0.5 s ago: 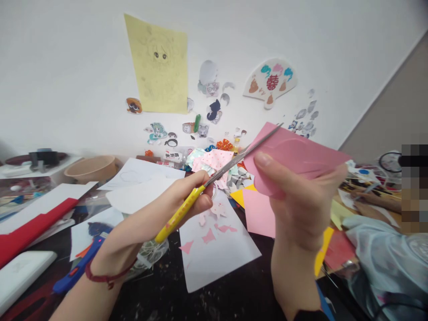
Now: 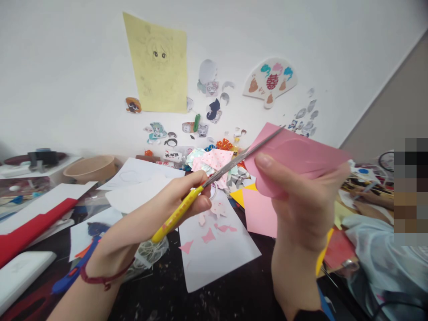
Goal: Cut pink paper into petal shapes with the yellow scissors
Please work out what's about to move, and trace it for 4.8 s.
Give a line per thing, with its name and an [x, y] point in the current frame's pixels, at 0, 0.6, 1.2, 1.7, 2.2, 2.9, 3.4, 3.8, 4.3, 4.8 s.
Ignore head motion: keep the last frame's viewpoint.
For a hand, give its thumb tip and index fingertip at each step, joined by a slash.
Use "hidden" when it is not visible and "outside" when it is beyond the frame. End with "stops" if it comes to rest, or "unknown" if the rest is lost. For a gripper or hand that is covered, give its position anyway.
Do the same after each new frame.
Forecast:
yellow and red scissors: [209, 182] [209, 182] [207, 184] hidden hidden [208, 168] stops
folded pink paper: [294, 159] [295, 160] [296, 162] [296, 162] [294, 152] [267, 152] [267, 155] [265, 156] [265, 156] [269, 156]
left hand: [208, 196]/[205, 198] [215, 203]/[199, 205] [205, 206]/[193, 205] unknown
right hand: [254, 153]/[273, 164] [258, 153]/[283, 176] [258, 159]/[279, 175] [258, 160]/[275, 164] [259, 149]/[277, 147] [240, 153]/[250, 146] [238, 152]/[246, 146] [236, 151]/[246, 146] [236, 152]/[249, 147] [240, 156]/[253, 148]

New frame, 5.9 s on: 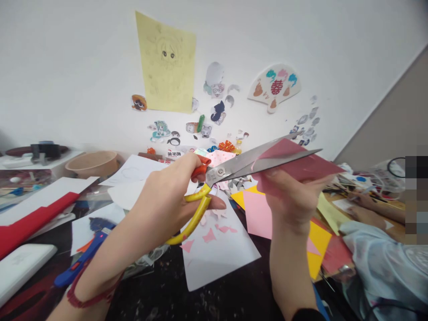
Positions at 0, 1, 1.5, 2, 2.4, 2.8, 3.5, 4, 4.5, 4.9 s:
yellow and red scissors: [220, 173] [219, 176] [219, 179] [218, 181] [218, 182] [218, 184] [220, 185] [219, 187] [219, 188] [219, 184]
folded pink paper: [294, 162] [299, 168] [303, 171] [306, 174] [307, 177] [310, 179] stops
left hand: [217, 193]/[198, 181] [213, 195]/[193, 186] [209, 196]/[194, 188] [206, 198]/[193, 189] [200, 195]/[189, 192] [208, 199]/[188, 195] [209, 204]/[184, 197] [208, 205]/[184, 197] [203, 206]/[184, 198] [201, 203]/[194, 187]
right hand: [258, 165]/[283, 155] [261, 173]/[277, 164] [263, 177]/[276, 172] [261, 182]/[279, 181] [264, 183]/[276, 176] [264, 184]/[274, 174] [267, 183]/[280, 176] [269, 190]/[285, 179] [272, 188]/[284, 178] [268, 187]/[286, 182]

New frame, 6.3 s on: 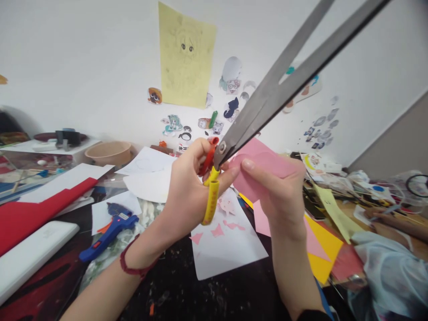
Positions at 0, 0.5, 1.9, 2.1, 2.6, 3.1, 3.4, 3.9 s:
yellow and red scissors: [225, 146] [225, 138] [239, 160] [238, 160] [239, 159] [241, 160] [243, 161] [246, 164]
folded pink paper: [261, 166] [257, 157] [270, 156] [269, 157] [268, 158] [271, 158] [273, 160] [279, 163]
left hand: [245, 169]/[215, 170] [230, 158]/[210, 158] [234, 176]/[220, 162] [234, 176]/[220, 164] [238, 175]/[218, 163] [243, 174]/[220, 163] [246, 174]/[222, 166] [251, 177]/[226, 164]
right hand: [238, 162]/[246, 177] [255, 150]/[257, 158] [268, 155]/[273, 152] [265, 156]/[270, 152] [266, 157]/[272, 154] [267, 158]/[274, 154] [271, 160]/[279, 155] [277, 162]/[286, 164]

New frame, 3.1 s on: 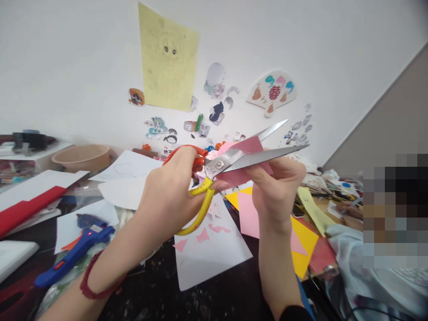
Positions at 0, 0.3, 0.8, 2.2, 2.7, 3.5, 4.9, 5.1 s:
yellow and red scissors: [219, 164] [221, 165] [223, 168] [197, 169] [191, 159] [197, 151] [191, 159] [194, 153]
folded pink paper: [245, 162] [246, 164] [250, 167] [221, 171] [228, 176] [216, 168] [223, 161] [229, 158]
left hand: [221, 178]/[199, 168] [223, 178]/[200, 170] [227, 181]/[204, 168] [200, 174]/[185, 177] [206, 167]/[189, 171] [208, 171]/[192, 167] [209, 164]/[190, 168] [211, 163]/[191, 167]
right hand: [242, 162]/[247, 158] [245, 163]/[250, 159] [249, 166]/[256, 168] [220, 165]/[224, 170] [225, 168]/[232, 173] [213, 168]/[214, 168] [206, 157]/[212, 154] [215, 152]/[219, 150]

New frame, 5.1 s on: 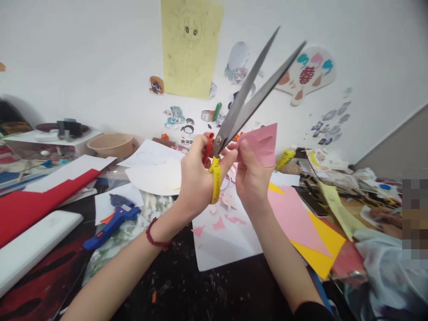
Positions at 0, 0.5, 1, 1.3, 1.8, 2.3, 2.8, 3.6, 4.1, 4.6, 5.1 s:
yellow and red scissors: [220, 141] [241, 153] [243, 156] [243, 156] [246, 156] [246, 158] [246, 157] [245, 157] [246, 157] stops
folded pink paper: [258, 147] [287, 146] [292, 149] [292, 150] [293, 151] [293, 152] [292, 152] [290, 152] [292, 151] [295, 150] [301, 150]
left hand: [238, 152]/[216, 156] [249, 167]/[230, 161] [247, 167]/[232, 162] [247, 166]/[232, 165] [251, 167]/[233, 165] [253, 168]/[234, 170] stops
right hand: [243, 140]/[246, 138] [273, 138]/[282, 127] [268, 142]/[286, 128] [271, 143]/[279, 128] unknown

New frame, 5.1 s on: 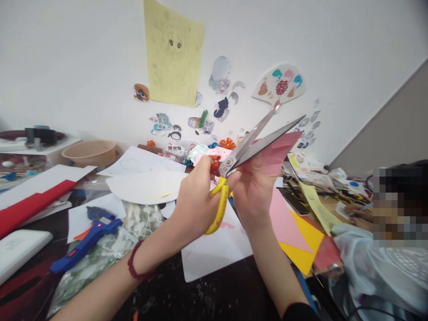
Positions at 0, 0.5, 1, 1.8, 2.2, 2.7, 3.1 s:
folded pink paper: [272, 155] [276, 154] [281, 153] [288, 152] [292, 150] [289, 147] [282, 149]
left hand: [231, 173]/[216, 178] [231, 174]/[216, 180] [232, 175]/[215, 181] [232, 175]/[213, 182] [232, 174]/[208, 183] [231, 175]/[205, 185] [230, 176]/[203, 185]
right hand: [251, 146]/[253, 136] [255, 146]/[266, 135] [259, 147]/[272, 133] [266, 147]/[276, 140] [269, 148]/[284, 140] [262, 148]/[274, 148] [253, 148]/[264, 156]

